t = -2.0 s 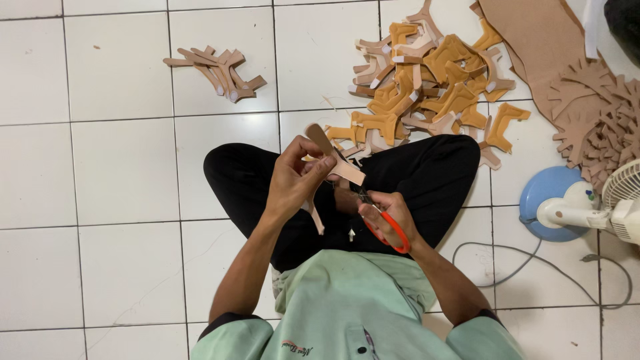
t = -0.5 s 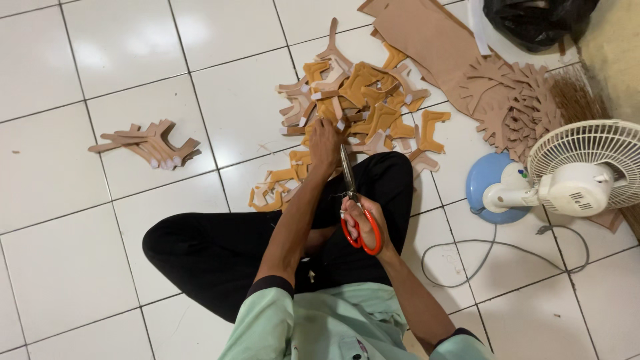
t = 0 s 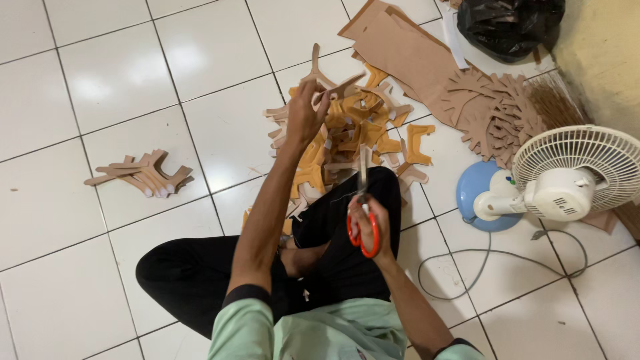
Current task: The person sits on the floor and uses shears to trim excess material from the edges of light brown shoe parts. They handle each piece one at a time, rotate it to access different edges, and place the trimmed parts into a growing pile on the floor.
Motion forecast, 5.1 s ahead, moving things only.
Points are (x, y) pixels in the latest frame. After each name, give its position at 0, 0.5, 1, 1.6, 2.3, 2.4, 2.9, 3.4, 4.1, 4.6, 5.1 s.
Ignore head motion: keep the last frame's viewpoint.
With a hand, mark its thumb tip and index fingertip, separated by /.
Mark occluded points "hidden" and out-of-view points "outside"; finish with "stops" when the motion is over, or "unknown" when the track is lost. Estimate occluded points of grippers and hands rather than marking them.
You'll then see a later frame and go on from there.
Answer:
orange-handled shears: (363, 203) (358, 175) (321, 232) (344, 183) (319, 221) (319, 221) (330, 204) (325, 210) (319, 252) (330, 239) (316, 211)
light brown shoe upper with strap: (330, 98) (311, 176) (286, 187) (308, 203) (280, 211) (280, 212) (278, 180) (267, 185) (254, 185) (278, 191) (289, 195)
left hand: (329, 92)/(323, 90) (300, 178)/(300, 168) (272, 190)/(266, 188) (284, 203)/(279, 194) (273, 208)/(268, 193) (275, 210)/(270, 195) (288, 218)/(282, 211) (288, 199)/(292, 195) (269, 192)/(269, 191) (277, 198)/(274, 192) (266, 204)/(270, 203)
right hand: (354, 200)/(351, 209) (329, 181)/(341, 171) (326, 230)/(315, 244) (318, 200)/(327, 187) (304, 237)/(322, 210) (305, 236)/(323, 209) (313, 220)/(315, 201) (306, 206)/(313, 197) (319, 257)/(313, 262) (325, 247)/(323, 242) (296, 219)/(304, 198)

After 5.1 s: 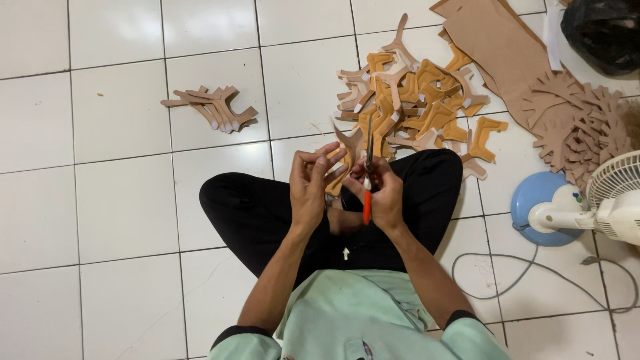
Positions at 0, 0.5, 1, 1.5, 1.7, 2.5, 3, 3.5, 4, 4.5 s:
orange-handled shears: (368, 178) (368, 179) (370, 215) (377, 207) (368, 215) (379, 188) (368, 186) (359, 195) (358, 197) (365, 187)
light brown shoe upper with strap: (345, 155) (347, 189) (326, 180) (329, 184) (329, 176) (335, 161) (304, 138) (288, 143) (294, 147) (319, 154)
left hand: (322, 158)/(325, 159) (327, 163)/(326, 166) (310, 156)/(309, 161) (314, 162)/(311, 165) (313, 160)/(310, 163) (321, 153)/(314, 154) (329, 145)/(334, 143) (316, 150)/(316, 141) (318, 150)/(321, 145) (337, 157)/(343, 158)
right hand: (346, 181)/(358, 163) (360, 177)/(353, 183) (381, 210)/(360, 224) (386, 201)/(366, 215) (381, 213)/(356, 227) (351, 197)/(359, 187) (355, 183)/(376, 166) (360, 198)/(349, 204) (358, 205)/(346, 203) (367, 188)/(352, 196)

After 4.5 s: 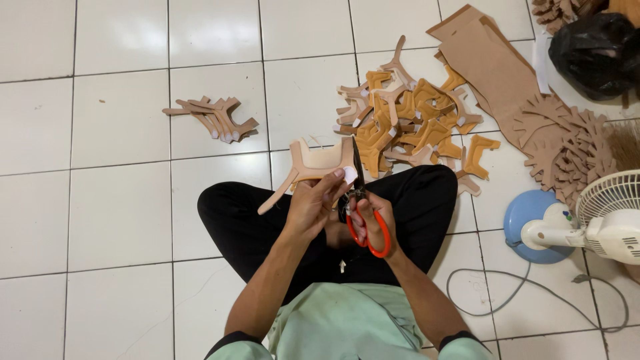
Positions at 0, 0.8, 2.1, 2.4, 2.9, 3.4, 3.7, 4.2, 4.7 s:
orange-handled shears: (363, 200) (375, 195) (357, 219) (356, 221) (357, 223) (357, 212) (359, 214) (357, 212) (359, 225)
light brown shoe upper with strap: (318, 166) (304, 134) (328, 152) (324, 150) (324, 150) (330, 149) (332, 154) (326, 158) (320, 168)
left hand: (335, 170)/(342, 171) (317, 162)/(311, 153) (315, 167)/(316, 150) (311, 168)/(311, 152) (310, 170)/(310, 154) (329, 180)/(326, 164) (332, 176)/(324, 155) (326, 172)/(324, 162) (308, 164)/(302, 152)
right hand: (365, 201)/(349, 209) (362, 198)/(359, 196) (352, 223)/(349, 232) (354, 227)/(344, 231) (352, 227)/(347, 234) (355, 215)/(343, 221) (357, 216)/(349, 228) (357, 216)/(347, 226) (355, 226)/(341, 228)

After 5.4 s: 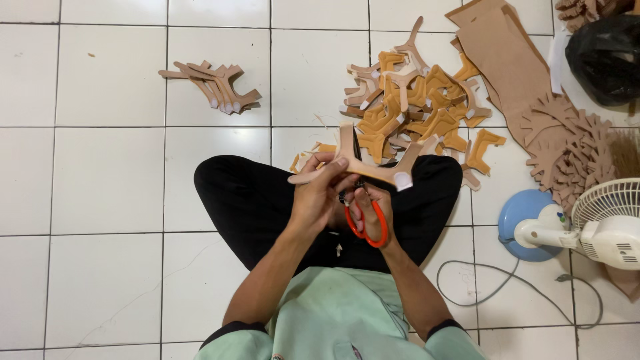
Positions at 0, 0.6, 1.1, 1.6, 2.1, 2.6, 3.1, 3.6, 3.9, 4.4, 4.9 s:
orange-handled shears: (362, 192) (361, 196) (364, 208) (365, 211) (366, 210) (367, 194) (357, 187) (401, 163) (391, 162) (376, 166) (385, 160)
light brown shoe upper with strap: (365, 167) (311, 161) (316, 161) (318, 159) (327, 173) (301, 164) (219, 76) (224, 68) stops
light brown shoe upper with strap: hidden hidden hidden hidden hidden hidden hidden hidden (367, 147) (329, 160) (328, 162)
left hand: (339, 162)/(337, 155) (318, 150)/(312, 151) (321, 169)/(313, 141) (324, 164)/(321, 144) (326, 164)/(322, 149) (313, 152)/(307, 139) (248, 96)/(238, 94) (379, 136)/(375, 134) (368, 141)/(362, 133) (311, 149)/(312, 136) (308, 159)/(296, 143)
right hand: (361, 190)/(348, 202) (357, 201)/(349, 202) (362, 219)/(352, 213) (359, 219)/(359, 227) (362, 216)/(356, 224) (361, 195)/(359, 207) (352, 186)/(349, 198) (400, 154)/(385, 160) (392, 153)/(378, 160) (355, 169)/(360, 158) (359, 167)/(368, 154)

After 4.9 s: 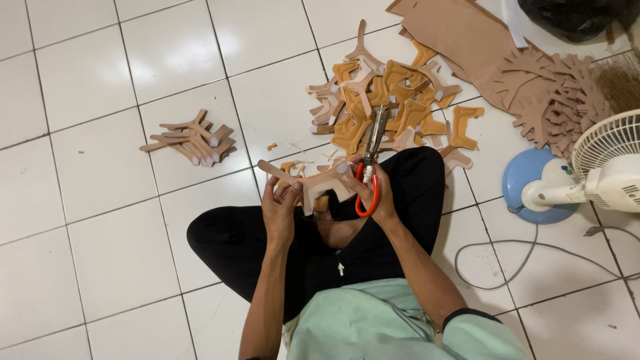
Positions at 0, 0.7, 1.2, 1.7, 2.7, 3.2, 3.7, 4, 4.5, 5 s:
orange-handled shears: (369, 165) (377, 159) (370, 160) (377, 154) (444, 123) (365, 177) (348, 212) (350, 215) (353, 214) (370, 190)
light brown shoe upper with strap: (315, 183) (300, 163) stops
light brown shoe upper with strap: hidden hidden (351, 95) (339, 90) (408, 109) (332, 144) (305, 167) (311, 178) (309, 182) (327, 194)
left hand: (297, 185)/(284, 172) (347, 113)/(335, 109) (360, 93)/(343, 90) (331, 99)/(330, 94) (335, 139)/(333, 123) (322, 153)/(319, 144) (301, 172)/(296, 170) (309, 177)/(303, 178) (313, 181)/(306, 181) (321, 194)/(316, 189)
right hand: (345, 178)/(351, 164) (363, 158)/(363, 152) (364, 153)/(354, 158) (361, 152)/(361, 148) (417, 120)/(430, 117) (345, 177)/(355, 165) (353, 210)/(338, 219) (353, 217)/(340, 223) (347, 222)/(343, 218) (348, 204)/(357, 186)

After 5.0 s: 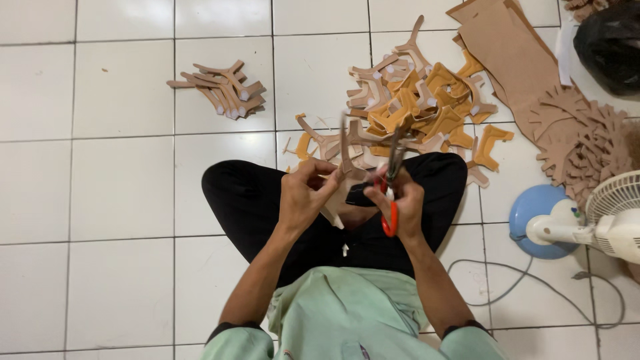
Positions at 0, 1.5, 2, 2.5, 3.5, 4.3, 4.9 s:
orange-handled shears: (390, 182) (371, 196) (373, 195) (382, 169) (369, 201) (387, 151) (366, 171)
light brown shoe upper with strap: (345, 176) (331, 173) (335, 175) (329, 140) (313, 132) (347, 155) (349, 159)
left hand: (340, 174)/(335, 169) (330, 168)/(327, 161) (332, 167)/(329, 161) (348, 172)/(339, 152) (332, 163)/(328, 157) (349, 189)/(348, 184) (350, 154)/(346, 139)
right hand: (365, 190)/(377, 176) (356, 209)/(376, 184) (359, 206)/(379, 185) (359, 170)/(366, 162) (357, 205)/(356, 194) (356, 163)/(370, 150) (351, 170)/(365, 158)

